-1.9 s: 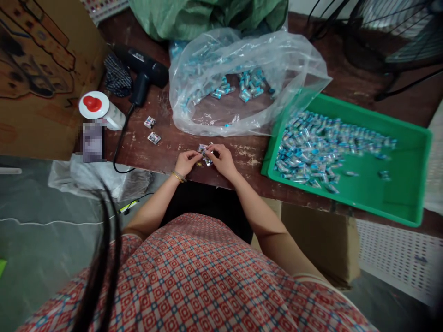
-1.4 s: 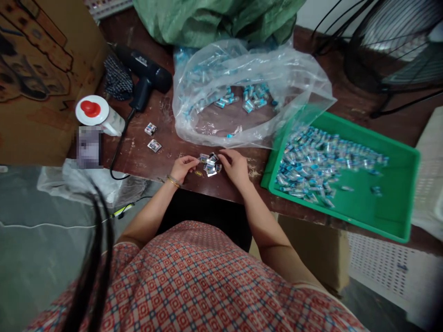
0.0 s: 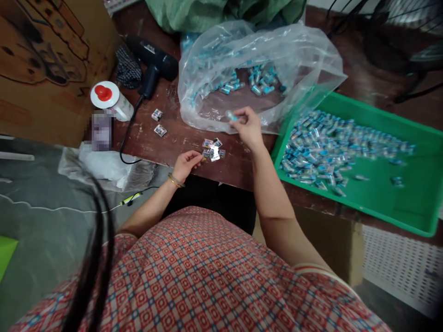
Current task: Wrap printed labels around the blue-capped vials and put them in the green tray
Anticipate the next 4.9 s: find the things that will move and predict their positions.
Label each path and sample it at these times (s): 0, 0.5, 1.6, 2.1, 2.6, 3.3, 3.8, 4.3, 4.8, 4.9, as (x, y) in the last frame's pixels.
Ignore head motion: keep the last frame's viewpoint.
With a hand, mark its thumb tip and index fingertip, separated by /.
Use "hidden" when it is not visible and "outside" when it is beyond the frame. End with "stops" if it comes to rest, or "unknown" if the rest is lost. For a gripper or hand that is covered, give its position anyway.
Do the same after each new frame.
blue-capped vial: (232, 117) (226, 158) (226, 172) (225, 182) (323, 154) hidden hidden hidden hidden hidden
printed label sleeve: (206, 154) (219, 162) (224, 175) (224, 184) hidden hidden hidden hidden hidden hidden
printed label sleeve: hidden hidden hidden hidden hidden (210, 153) (198, 153) (214, 161) (215, 170) (217, 170)
left hand: (206, 156)/(202, 159) (219, 164)/(214, 166) (226, 180)/(224, 175) (227, 183)/(228, 179) (216, 171)/(216, 168) (213, 152)/(212, 157) (204, 154)/(199, 156) (218, 163)/(213, 163) (218, 175)/(211, 174) (219, 178)/(211, 176)
right hand: (227, 122)/(229, 117) (227, 161)/(226, 161) (228, 172)/(229, 169) (222, 182)/(221, 180) (301, 150)/(308, 147) (229, 131)/(228, 127) (246, 88)/(247, 84) (217, 161)/(216, 159) (230, 161)/(231, 159) (227, 163)/(229, 162)

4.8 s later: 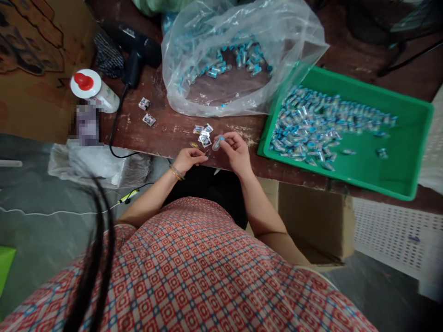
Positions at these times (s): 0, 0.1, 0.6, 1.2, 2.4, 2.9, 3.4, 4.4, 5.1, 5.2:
blue-capped vial: (218, 143) (213, 147) (215, 148) (213, 154) (213, 163) (276, 140) hidden hidden hidden hidden
printed label sleeve: (207, 154) (208, 154) (207, 155) (207, 158) (212, 165) (273, 141) hidden hidden hidden hidden
blue-capped vial: hidden hidden hidden hidden hidden hidden hidden (216, 137) (219, 148) (218, 148)
printed label sleeve: hidden hidden hidden hidden hidden hidden (204, 137) (208, 137) (213, 154) (212, 154)
left hand: (210, 158)/(203, 158) (210, 160)/(204, 161) (207, 159)/(202, 162) (208, 164)/(203, 163) (213, 163)/(214, 162) (218, 159)/(217, 160) (201, 136)/(201, 139) (209, 141)/(206, 140) (215, 158)/(208, 159) (214, 159)/(208, 160)
right hand: (219, 141)/(221, 140) (216, 143)/(219, 143) (217, 144)/(220, 145) (216, 149)/(218, 150) (211, 164)/(213, 162) (273, 142)/(279, 137) (225, 118)/(224, 115) (208, 137)/(209, 140) (222, 143)/(222, 140) (219, 146)/(220, 142)

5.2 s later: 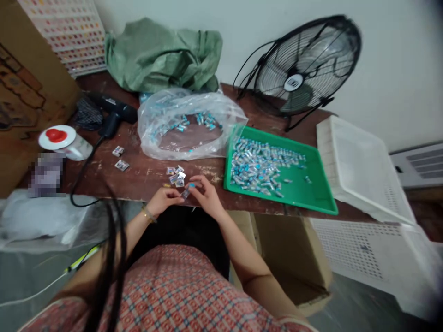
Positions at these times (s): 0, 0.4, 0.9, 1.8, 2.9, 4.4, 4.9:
blue-capped vial: (189, 189) (187, 194) (188, 199) (218, 210) hidden hidden hidden
printed label sleeve: (185, 195) (186, 198) (187, 202) (216, 212) hidden hidden hidden
blue-capped vial: hidden hidden hidden hidden hidden (174, 157) (177, 177)
printed label sleeve: hidden hidden hidden hidden (174, 175) (165, 177) (175, 182)
left hand: (187, 199)/(182, 200) (187, 198)/(189, 196) (191, 200)/(192, 197) (188, 219)/(187, 212) (173, 177)/(171, 179) (166, 179)/(161, 183) (174, 188)/(170, 190)
right hand: (189, 188)/(191, 183) (184, 195)/(186, 193) (187, 197)/(189, 198) (226, 208)/(225, 207) (177, 172)/(178, 173) (171, 152)/(175, 157) (175, 178)/(172, 175)

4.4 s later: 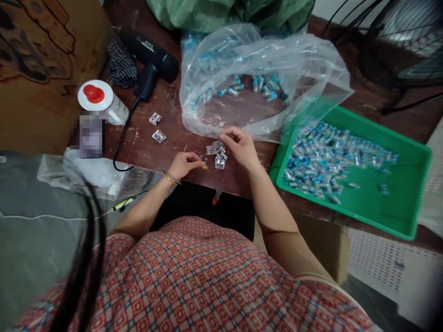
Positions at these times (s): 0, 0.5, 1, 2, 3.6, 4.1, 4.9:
blue-capped vial: (221, 137) (223, 165) (223, 170) hidden hidden hidden hidden
printed label sleeve: (205, 160) (217, 169) (222, 174) hidden hidden hidden hidden
handful of blue-capped vials: hidden hidden hidden hidden hidden (222, 67) (228, 103)
left hand: (207, 164)/(199, 165) (216, 176)/(208, 175) (223, 177)/(222, 175) (208, 150)/(209, 146) (207, 148)/(205, 153) stops
right hand: (219, 131)/(221, 136) (222, 166)/(217, 161) (221, 172)/(223, 170) (288, 155)/(296, 146) unknown

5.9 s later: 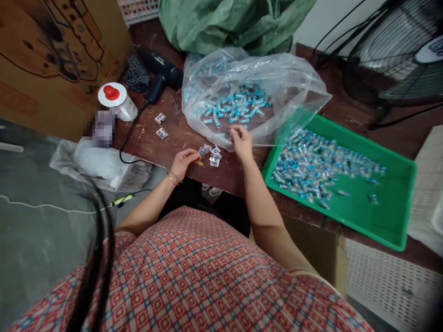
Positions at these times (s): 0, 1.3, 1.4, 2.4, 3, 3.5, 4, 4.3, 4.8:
blue-capped vial: (229, 131) (240, 176) (239, 175) (230, 183) (230, 181) hidden hidden hidden hidden
printed label sleeve: (201, 152) (230, 176) (231, 177) (228, 185) (228, 183) hidden hidden hidden hidden
blue-capped vial: hidden hidden hidden hidden hidden hidden hidden (231, 121) (211, 151)
left hand: (202, 154)/(198, 157) (231, 180)/(223, 178) (233, 182)/(224, 180) (232, 182)/(231, 181) (233, 181)/(233, 180) (201, 152)/(202, 151) (203, 148)/(203, 148) (201, 148)/(201, 145) (208, 160)/(205, 150)
right hand: (229, 131)/(225, 128) (238, 178)/(242, 170) (237, 178)/(242, 172) (226, 184)/(228, 181) (228, 182)/(229, 181) (256, 160)/(257, 156) (215, 118)/(218, 116) (225, 124)/(227, 119) (210, 156)/(209, 156)

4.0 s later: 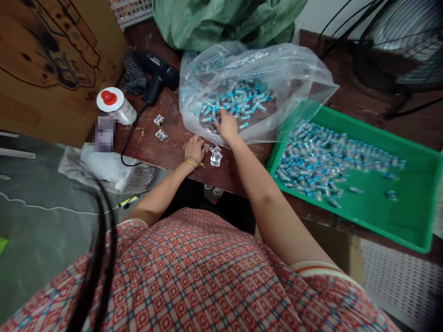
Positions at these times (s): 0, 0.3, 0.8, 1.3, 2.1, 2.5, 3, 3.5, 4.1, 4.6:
blue-capped vial: hidden (230, 121) (211, 153) (227, 154) (221, 165) (219, 172) (232, 168) hidden hidden hidden
printed label sleeve: hidden hidden (206, 156) (211, 161) (218, 168) (217, 174) (230, 169) hidden hidden hidden
printed label sleeve: (206, 147) (206, 147) (206, 147) (206, 147) (206, 147) (206, 147) (206, 147) (206, 147) (194, 155) (196, 155)
left hand: (204, 149)/(203, 149) (201, 149)/(201, 146) (208, 161)/(205, 152) (211, 164)/(207, 164) (219, 175)/(213, 170) (220, 172)/(219, 170) (218, 164)/(219, 163) (200, 151)/(200, 152) (199, 155)/(194, 162) (197, 158)/(194, 160)
right hand: (215, 118)/(217, 115) (224, 124)/(226, 119) (209, 157)/(209, 158) (229, 153)/(230, 149) (223, 165)/(224, 165) (215, 174)/(217, 171) (239, 167)/(240, 166) (234, 161)/(232, 158) (205, 148)/(201, 146) (220, 136)/(220, 132)

